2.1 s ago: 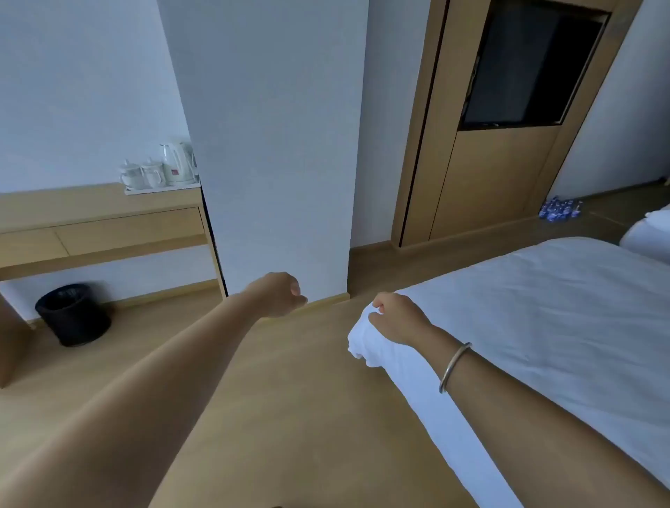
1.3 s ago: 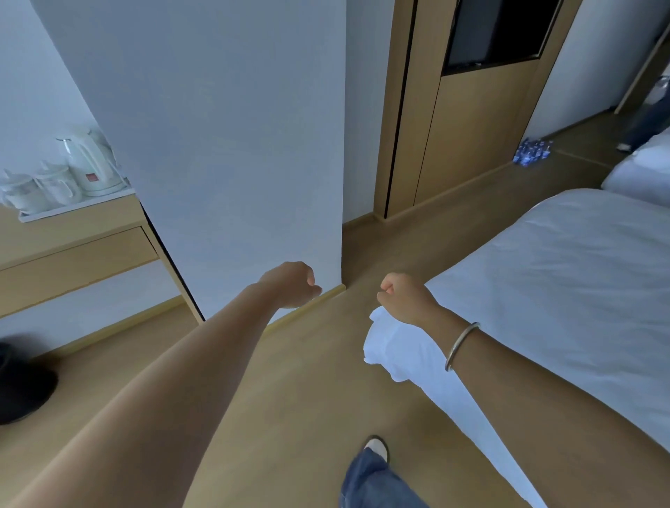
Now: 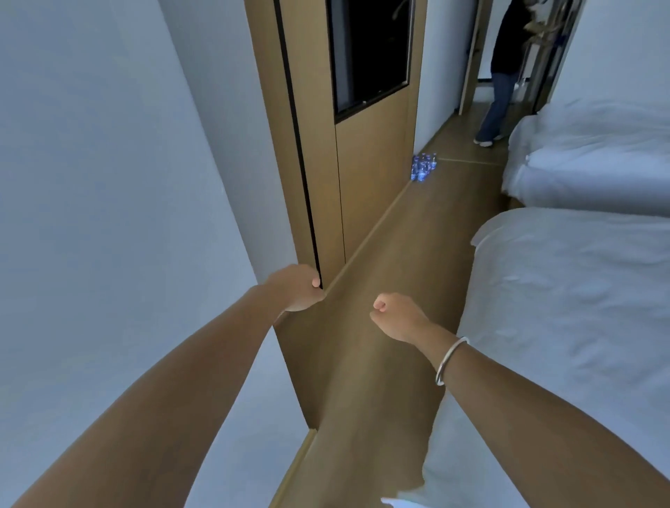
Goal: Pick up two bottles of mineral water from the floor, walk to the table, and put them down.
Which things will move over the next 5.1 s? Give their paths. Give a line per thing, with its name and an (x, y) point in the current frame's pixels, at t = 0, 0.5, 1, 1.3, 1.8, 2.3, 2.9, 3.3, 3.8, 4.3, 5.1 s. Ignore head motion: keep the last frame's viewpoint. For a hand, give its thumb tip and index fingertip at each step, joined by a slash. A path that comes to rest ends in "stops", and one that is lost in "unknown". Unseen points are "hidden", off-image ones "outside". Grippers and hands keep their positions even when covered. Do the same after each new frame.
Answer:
left hand: (320, 288)/(312, 290) (340, 250)/(332, 253) (382, 205)/(378, 204) (390, 197)/(386, 197) (391, 162)/(387, 168) (397, 154)/(393, 158) (426, 136)/(423, 139) (429, 130)/(426, 133) (424, 119)/(422, 122) (428, 116)/(427, 116) (435, 113)/(433, 112)
right hand: (375, 311)/(373, 307) (391, 260)/(390, 263) (419, 208)/(418, 213) (425, 200)/(424, 206) (418, 169)/(417, 173) (422, 160)/(422, 163) (443, 138)/(443, 141) (444, 133)/(444, 136) (437, 118)/(437, 121) (444, 113)/(445, 116) (448, 111)/(448, 114)

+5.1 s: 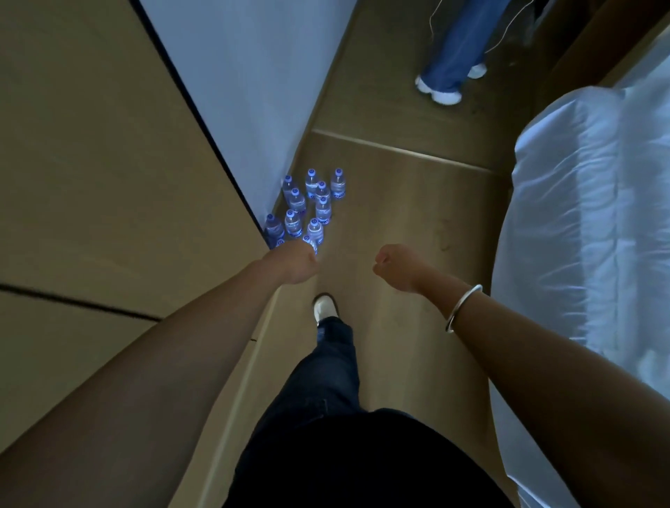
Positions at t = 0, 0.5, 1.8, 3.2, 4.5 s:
small water bottle with blue cap: (309, 244) (309, 244) (308, 246) (286, 319) outside
small water bottle with blue cap: (315, 230) (315, 230) (312, 228) (293, 281) outside
left hand: (315, 262)/(305, 270) (312, 221)/(307, 228) (316, 239)/(307, 244) (292, 302)/(265, 318) outside
right hand: (375, 264)/(377, 261) (341, 207)/(341, 215) (308, 233)/(311, 228) (299, 292)/(271, 280) outside

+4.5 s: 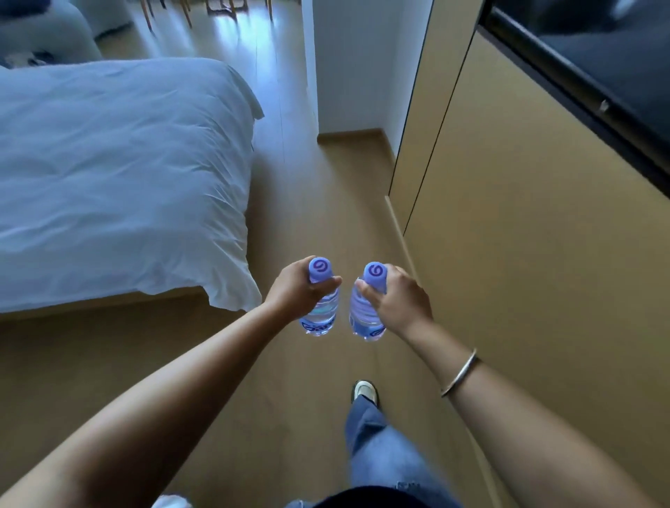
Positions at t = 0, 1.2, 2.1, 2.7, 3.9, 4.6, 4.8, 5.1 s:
small water bottle with blue cap: (320, 299) (268, 83) (273, 21) outside outside outside outside outside
small water bottle with blue cap: (368, 303) (300, 93) (295, 25) (270, 2) outside outside outside outside
left hand: (340, 278)/(327, 279) (282, 83)/(273, 92) (280, 26)/(275, 33) (260, 1)/(256, 8) outside outside outside outside
right hand: (356, 279)/(372, 279) (293, 85)/(304, 94) (288, 21)/(296, 29) outside/(272, 6) outside outside outside outside

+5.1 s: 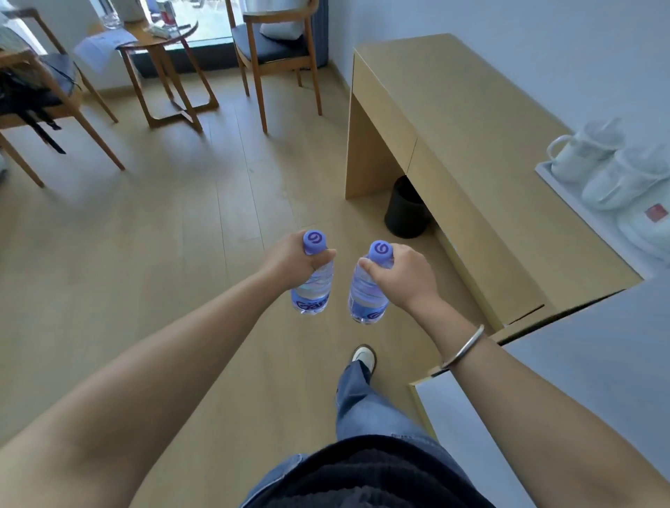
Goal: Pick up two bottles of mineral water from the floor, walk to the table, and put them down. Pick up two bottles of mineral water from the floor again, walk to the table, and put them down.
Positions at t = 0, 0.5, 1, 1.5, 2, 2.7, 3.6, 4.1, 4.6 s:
small water bottle with blue cap: (312, 275) (384, 129) (436, 60) (465, 11) outside (527, 3) (510, 29) hidden hidden
small water bottle with blue cap: (371, 284) (422, 152) (469, 77) (494, 39) (527, 27) (532, 31) (525, 39) hidden hidden
left hand: (333, 249)/(318, 258) (397, 124)/(379, 133) (447, 72)/(432, 75) (481, 45)/(469, 47) (532, 35)/(518, 32) (540, 41)/(527, 41) (527, 169)/(540, 174) (498, 332)/(516, 346) outside
right hand: (361, 256)/(378, 267) (416, 135)/(427, 148) (469, 68)/(486, 76) (502, 44)/(506, 55) (538, 36)/(542, 45) (541, 37)/(549, 47) (533, 170)/(538, 182) (457, 349)/(471, 374) outside

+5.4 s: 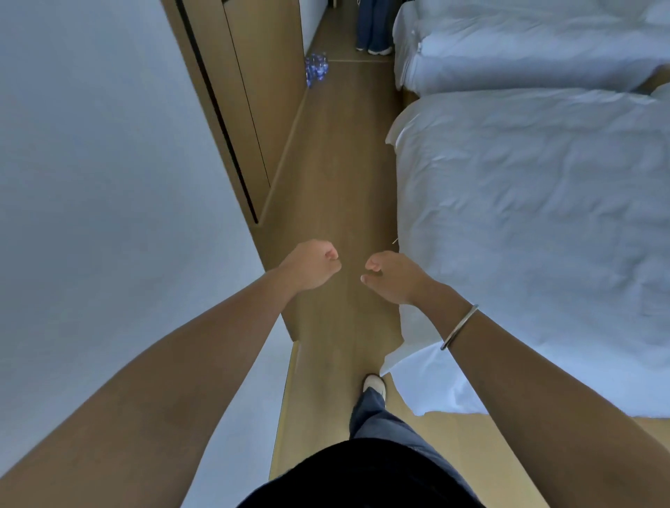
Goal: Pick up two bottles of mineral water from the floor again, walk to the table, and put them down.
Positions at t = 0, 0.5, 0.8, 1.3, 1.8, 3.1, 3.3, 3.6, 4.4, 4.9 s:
left hand: (336, 260)/(335, 257) (359, 171)/(354, 172) (362, 151)/(358, 154) (357, 98)/(355, 103) (350, 79)/(348, 84) (335, 12)/(334, 17) (334, 12)/(333, 16) (332, 8)/(333, 10) outside outside
right hand: (363, 272)/(366, 264) (395, 179)/(396, 180) (396, 159)/(396, 161) (384, 103)/(386, 108) (374, 79)/(374, 84) (352, 14)/(353, 19) (349, 13)/(350, 18) (346, 10)/(347, 14) outside outside

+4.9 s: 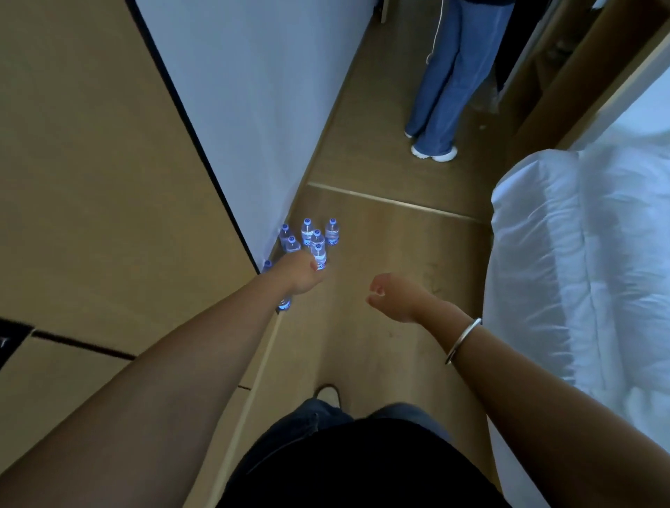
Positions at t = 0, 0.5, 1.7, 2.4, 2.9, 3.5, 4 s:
small water bottle with blue cap: (289, 267) (289, 267) (289, 267) (294, 264) (299, 255) (294, 233) (305, 321)
small water bottle with blue cap: (319, 256) (319, 256) (319, 256) (318, 255) (314, 248) (310, 221) (310, 282)
left hand: (313, 272)/(308, 281) (319, 227)/(312, 241) (292, 269)/(282, 267) (301, 258)/(293, 263) (305, 247)/(298, 256) (295, 220)/(288, 228) (300, 301)/(293, 317)
right hand: (368, 296)/(372, 290) (362, 232)/(368, 238) (318, 258)/(325, 247) (314, 253)/(320, 245) (311, 244)/(314, 239) (307, 216)/(304, 215) (316, 284)/(294, 286)

